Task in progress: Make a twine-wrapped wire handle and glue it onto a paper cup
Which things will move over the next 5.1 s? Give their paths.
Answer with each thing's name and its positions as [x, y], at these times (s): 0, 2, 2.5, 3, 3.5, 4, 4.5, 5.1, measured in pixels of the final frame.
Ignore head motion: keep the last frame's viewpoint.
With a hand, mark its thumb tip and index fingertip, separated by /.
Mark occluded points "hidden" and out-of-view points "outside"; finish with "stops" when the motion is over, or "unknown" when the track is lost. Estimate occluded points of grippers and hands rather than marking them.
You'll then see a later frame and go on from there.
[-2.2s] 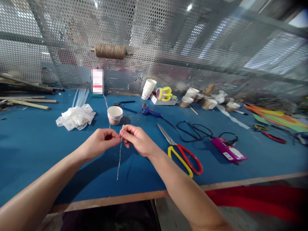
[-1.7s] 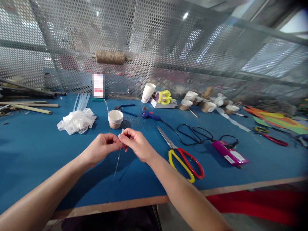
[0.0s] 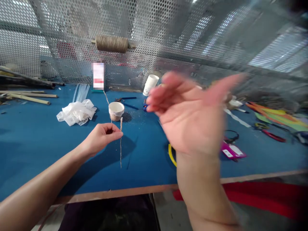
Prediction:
twine-wrapped wire: [121, 140] [122, 138] [120, 139] [122, 123] [121, 142] [123, 142] [121, 141] [123, 143]

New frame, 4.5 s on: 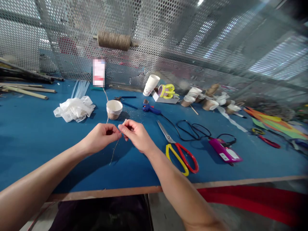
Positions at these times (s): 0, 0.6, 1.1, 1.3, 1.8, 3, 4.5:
twine-wrapped wire: [118, 140] [120, 142] [117, 138] [114, 135] [119, 139] [122, 142] [122, 144]
short twine-wrapped paper cup: [115, 109] [115, 109] [113, 110] [129, 110] [133, 110] stops
left hand: [123, 133]/[118, 139] [123, 135]/[119, 141] [121, 130]/[116, 135] [117, 127]/[114, 132] [124, 135]/[120, 140] [125, 137]/[122, 141] [126, 137]/[121, 142]
right hand: [118, 126]/[122, 131] [119, 127]/[124, 133] [119, 113]/[117, 112] [130, 109]/[130, 110] [120, 129]/[121, 131] [123, 129]/[125, 133] [120, 129]/[124, 134]

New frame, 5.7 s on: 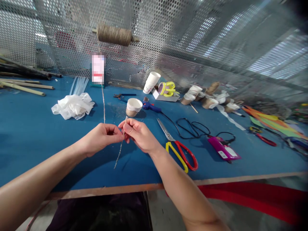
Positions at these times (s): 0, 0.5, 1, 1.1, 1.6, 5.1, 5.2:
twine-wrapped wire: [122, 141] [121, 139] [120, 139] [120, 140] [122, 139] [123, 132] [117, 132]

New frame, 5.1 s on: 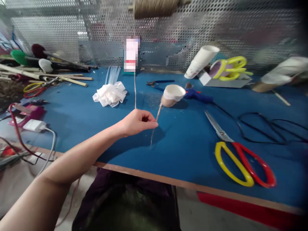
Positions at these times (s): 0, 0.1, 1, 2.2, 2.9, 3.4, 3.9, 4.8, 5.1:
twine-wrapped wire: [156, 124] [149, 123] [150, 119] [150, 116] [153, 126] stops
left hand: [155, 125]/[150, 127] [154, 125]/[150, 127] [154, 117]/[149, 120] [152, 115]/[147, 119] [155, 124]/[151, 128] [154, 123]/[148, 127] [154, 126]/[148, 128] [151, 125]/[149, 128] [151, 125]/[147, 128]

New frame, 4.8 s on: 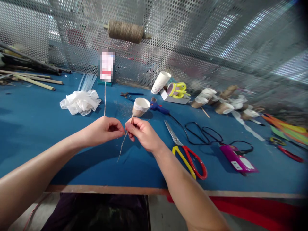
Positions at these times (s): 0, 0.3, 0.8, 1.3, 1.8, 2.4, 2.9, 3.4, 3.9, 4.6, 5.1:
twine-wrapped wire: [126, 135] [126, 134] [125, 135] [126, 137] [127, 135] [136, 160] [125, 133] [125, 134] [125, 133] [125, 134] [129, 136]
left hand: [124, 133]/[122, 136] [125, 133]/[121, 136] [128, 133]/[123, 136] [129, 137]/[125, 140] [128, 135]/[125, 139] [139, 163]/[132, 163] [129, 132]/[122, 134] [129, 132]/[122, 136] [126, 133]/[122, 136] [129, 136]/[123, 138] [130, 137]/[124, 139]
right hand: [124, 123]/[128, 130] [124, 122]/[130, 130] [125, 124]/[126, 128] [120, 128]/[128, 133] [127, 124]/[131, 128] [126, 111]/[120, 112] [122, 166]/[117, 172] [128, 123]/[124, 124] [125, 122]/[127, 128] [123, 125]/[128, 131] [127, 125]/[128, 131]

